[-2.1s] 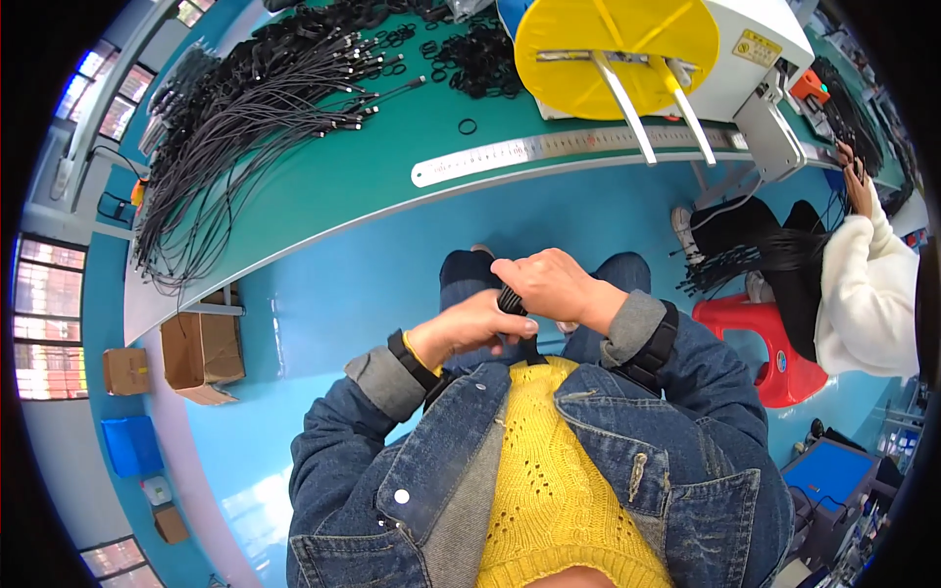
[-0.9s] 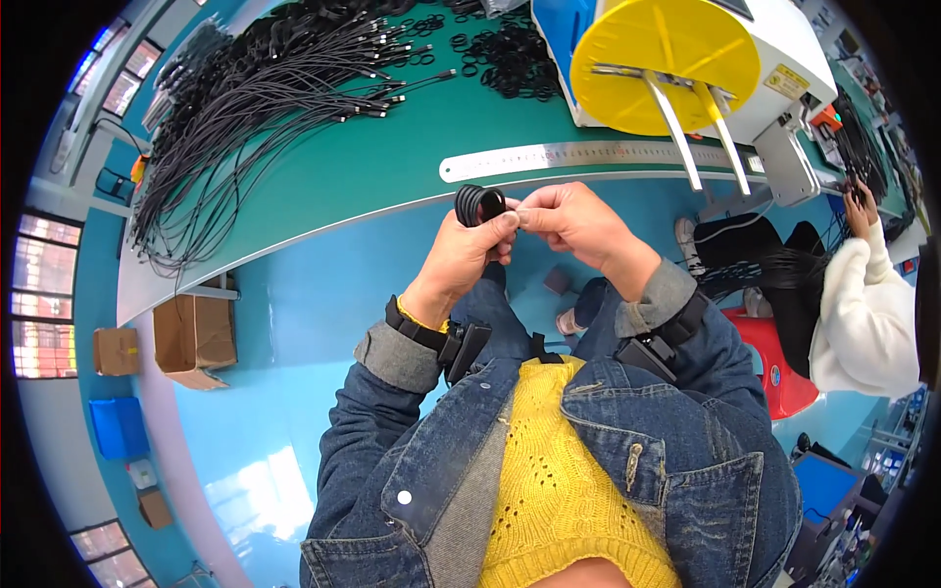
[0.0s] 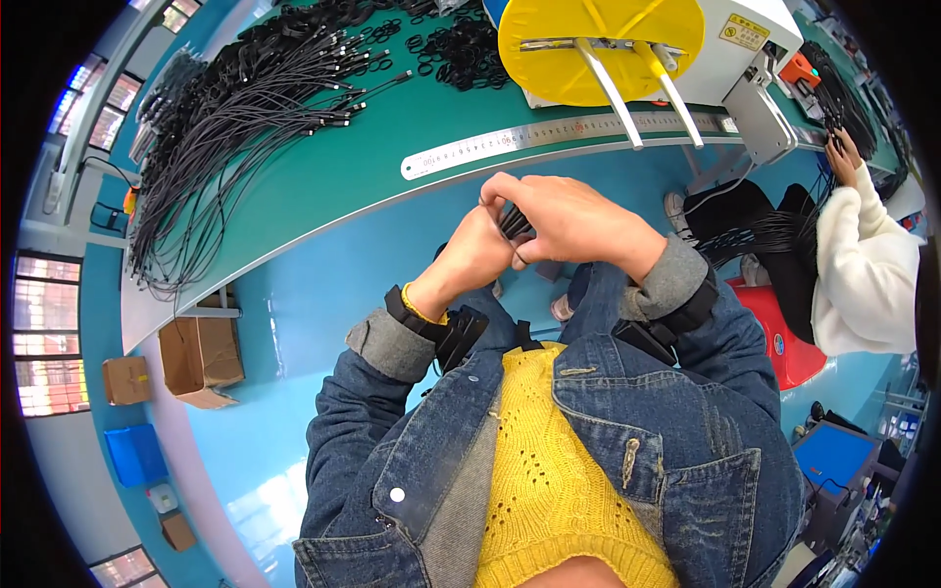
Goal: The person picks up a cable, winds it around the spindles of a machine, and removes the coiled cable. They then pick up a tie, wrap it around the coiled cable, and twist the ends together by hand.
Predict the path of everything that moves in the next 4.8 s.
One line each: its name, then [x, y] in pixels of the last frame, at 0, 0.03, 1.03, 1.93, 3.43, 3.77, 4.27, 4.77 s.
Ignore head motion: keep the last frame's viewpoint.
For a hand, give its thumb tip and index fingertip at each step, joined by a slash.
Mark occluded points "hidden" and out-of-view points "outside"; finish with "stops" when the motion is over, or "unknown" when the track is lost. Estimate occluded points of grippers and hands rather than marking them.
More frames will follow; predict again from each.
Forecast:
black cable: [515, 223] [513, 220] [525, 204] [527, 225] [508, 233] [508, 210] [505, 211] [492, 229]
small black loop tie: [516, 253] [517, 253] [519, 203] hidden hidden hidden hidden hidden
left hand: [535, 238]/[532, 208] [536, 237]/[533, 203] [512, 228]/[520, 223] [522, 242]/[515, 229] [495, 230]/[510, 228] [493, 225]/[504, 215] [481, 224]/[494, 217] [494, 240]/[511, 236]
right hand: [520, 242]/[494, 201] [519, 244]/[495, 204] [533, 189]/[537, 183] [530, 205]/[542, 202] [509, 194]/[527, 207] [519, 180]/[530, 206] [519, 180]/[521, 209] [499, 222]/[506, 211]

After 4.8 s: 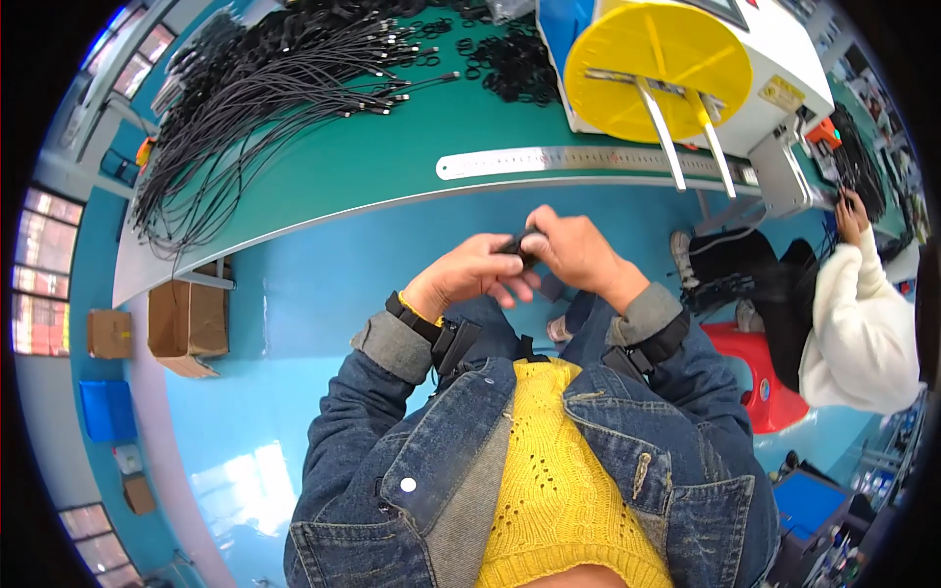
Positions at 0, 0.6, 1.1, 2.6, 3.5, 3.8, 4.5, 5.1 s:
black cable: hidden hidden hidden [672, 220] [646, 111] [644, 111] [664, 145] [704, 150]
left hand: [522, 258]/[536, 256] [521, 259]/[513, 251] [292, 82]/[294, 82] [647, 229]/[653, 213] [625, 123]/[629, 109] [623, 125]/[626, 108] [634, 163]/[644, 138] [690, 171]/[709, 144]
right hand: [528, 241]/[536, 232] [480, 241]/[500, 232] [529, 279]/[534, 270] [726, 244]/[744, 213] [688, 145]/[693, 163] [664, 243]/[666, 257] [650, 267]/[648, 283] [698, 212]/[697, 212]

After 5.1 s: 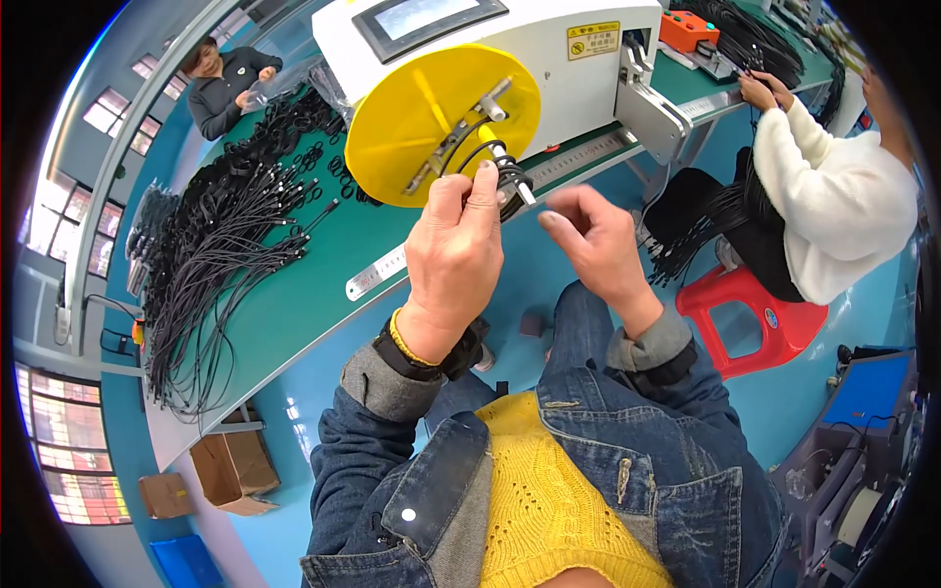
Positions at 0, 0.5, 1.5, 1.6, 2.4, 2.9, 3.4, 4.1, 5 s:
black cable: [493, 173] [494, 174] [538, 220] [548, 258] [468, 330] [479, 342] [469, 344] [364, 358] [334, 244]
left hand: [494, 200]/[490, 166] [458, 192]/[430, 138] [519, 250]/[508, 230] [527, 278]/[519, 255] [489, 321]/[497, 336] [507, 376]/[499, 373] [485, 357]/[481, 369] [385, 361]/[384, 367] [355, 233]/[354, 233]
right hand: [546, 220]/[550, 219] [525, 201]/[520, 126] [526, 226]/[542, 193] [544, 255]/[555, 224] [475, 320]/[476, 302] [480, 331]/[473, 321] [479, 337]/[471, 331] [354, 280]/[342, 268] [374, 241]/[373, 236]

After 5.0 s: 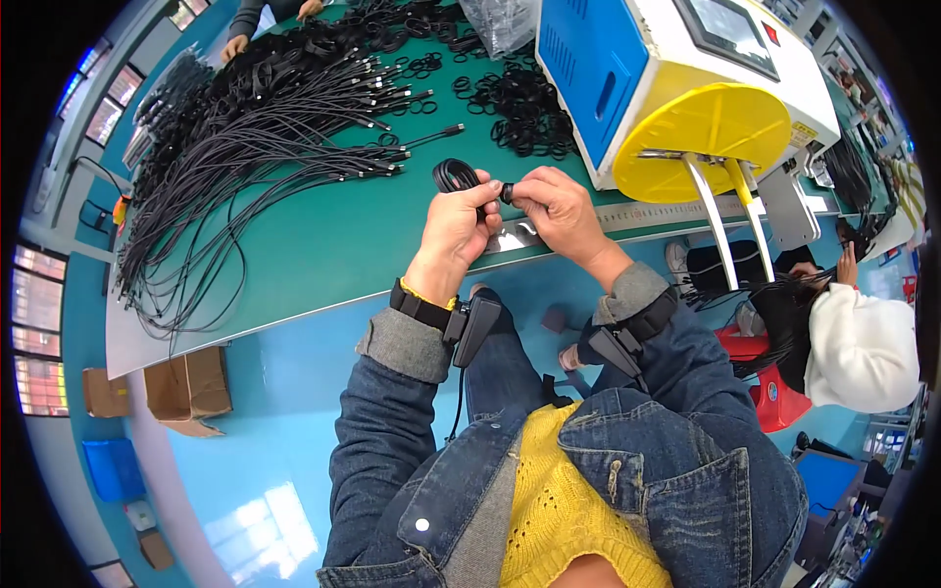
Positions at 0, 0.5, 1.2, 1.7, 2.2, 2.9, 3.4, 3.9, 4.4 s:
black cable: [457, 181] [472, 160] [507, 254] [535, 290] [587, 326] [570, 324] [568, 334] stops
small black loop tie: [506, 193] [549, 182] [569, 274] [580, 317] [598, 348] [563, 320] hidden hidden hidden
left hand: [493, 179]/[487, 179] [508, 173]/[501, 167] [543, 281]/[541, 259] [568, 309]/[561, 298] [596, 355]/[587, 344] [559, 293]/[602, 316] [555, 299]/[587, 330] [574, 321]/[590, 335] [584, 323]/[584, 346]
right hand: [517, 200]/[516, 194] [556, 171]/[549, 183] [578, 265]/[569, 276] [591, 321]/[575, 318] [599, 336]/[576, 300] [598, 266]/[586, 292] [579, 321]/[583, 307] [586, 322]/[591, 310] [583, 324]/[575, 316]

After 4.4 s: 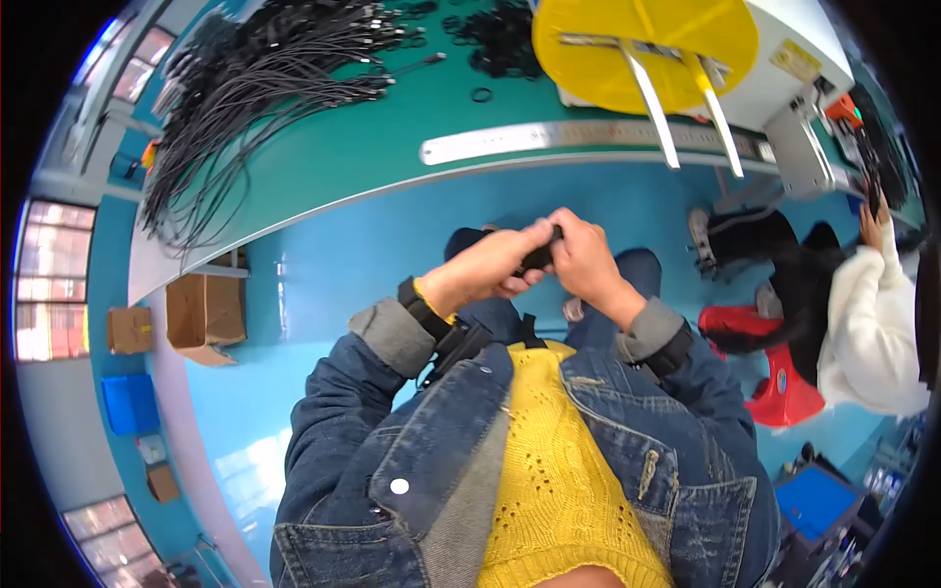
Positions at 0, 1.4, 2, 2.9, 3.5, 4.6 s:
black cable: hidden hidden [264, 70] [693, 189] [654, 68] [670, 121]
left hand: [550, 238]/[549, 264] [286, 85]/[279, 85] [275, 73]/[272, 65] [651, 188]/[669, 168] [646, 69]/[640, 64] [630, 143]/[633, 112]
right hand: [553, 244]/[546, 236] [555, 274]/[557, 277] [561, 279]/[562, 277] [749, 219]/[770, 190] [693, 113]/[698, 122] [651, 261]/[650, 267]

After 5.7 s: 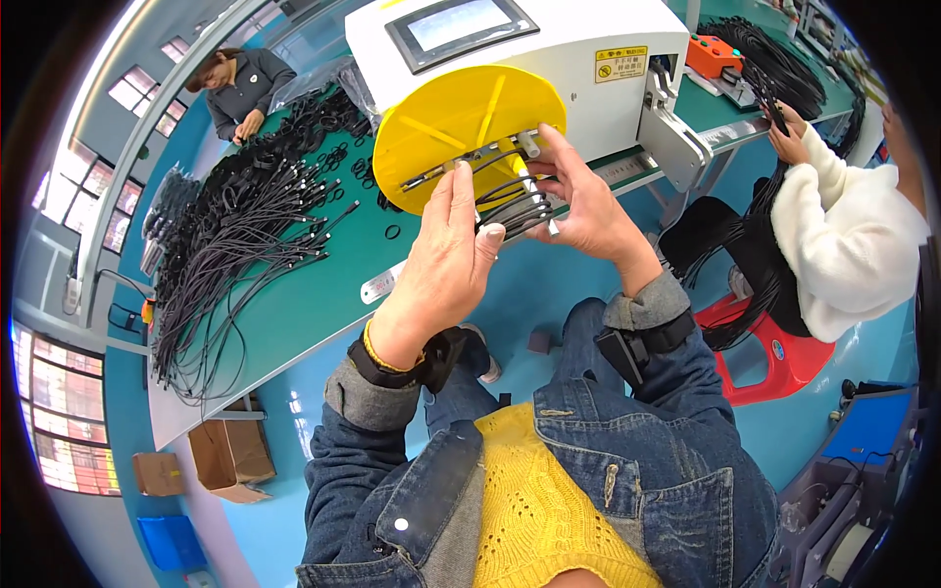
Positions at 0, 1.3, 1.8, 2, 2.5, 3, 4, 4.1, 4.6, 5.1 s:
black cable: [510, 203] [519, 300] [479, 347] [482, 375] [486, 375] [485, 373] [396, 347] [380, 342] [392, 333] [437, 327]
small black loop tie: [393, 231] [393, 231] [393, 231] [393, 231] [393, 231] [393, 231] [393, 231] [393, 231] [413, 332] [466, 359]
left hand: [495, 231]/[464, 173] [505, 316]/[495, 303] [490, 323]/[505, 340] [499, 352]/[499, 376] [504, 362]/[502, 380] [498, 377]/[499, 389] [417, 352]/[427, 355] [389, 337]/[406, 339] [400, 326]/[418, 326] [461, 333]/[461, 338]
right hand: [525, 226]/[535, 137] [521, 292]/[521, 283] [484, 333]/[488, 331] [492, 348]/[495, 340] [488, 360]/[489, 354] [489, 368]/[487, 363] [404, 295]/[392, 276] [402, 242]/[395, 226] [416, 323]/[423, 330] [477, 353]/[471, 356]

